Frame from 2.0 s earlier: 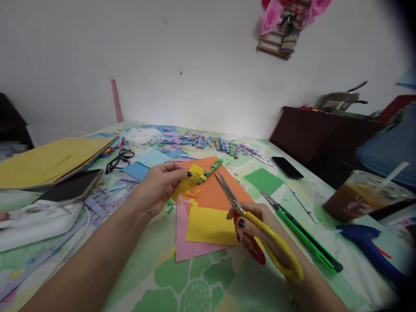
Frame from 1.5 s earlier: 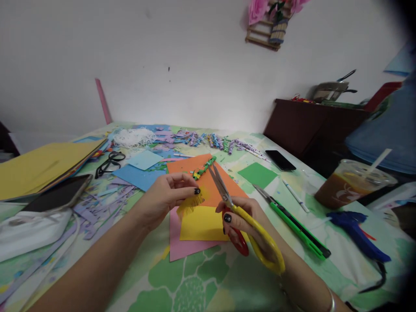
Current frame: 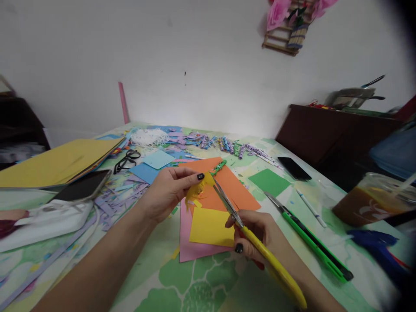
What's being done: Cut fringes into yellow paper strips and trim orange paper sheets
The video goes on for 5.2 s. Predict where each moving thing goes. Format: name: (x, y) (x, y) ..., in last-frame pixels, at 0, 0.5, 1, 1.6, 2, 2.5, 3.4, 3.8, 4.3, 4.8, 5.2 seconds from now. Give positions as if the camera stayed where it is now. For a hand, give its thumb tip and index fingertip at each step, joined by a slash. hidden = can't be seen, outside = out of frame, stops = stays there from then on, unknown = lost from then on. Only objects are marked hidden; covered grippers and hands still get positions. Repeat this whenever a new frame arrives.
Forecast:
right hand: (230, 248)/(228, 233) (230, 257)/(230, 240) (229, 256)/(229, 239) (227, 256)/(228, 240) (227, 253)/(228, 239) (227, 253)/(228, 242) (226, 252)/(228, 239) (228, 252)/(227, 239) (226, 250)/(227, 238) (227, 251)/(228, 239) (227, 250)/(229, 240)

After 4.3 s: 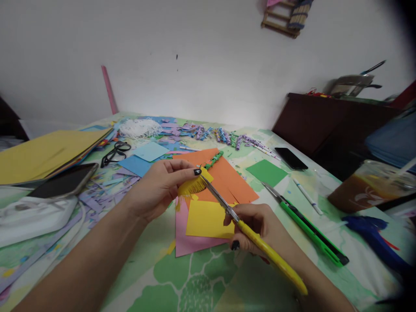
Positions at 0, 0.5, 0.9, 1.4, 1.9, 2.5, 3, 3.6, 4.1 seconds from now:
right hand: (225, 244)/(225, 230) (226, 245)/(226, 231) (227, 245)/(228, 233) (226, 249)/(229, 234) (227, 249)/(228, 237) (224, 250)/(229, 237) (223, 250)/(228, 238) (223, 249)/(229, 239) (226, 254)/(228, 238)

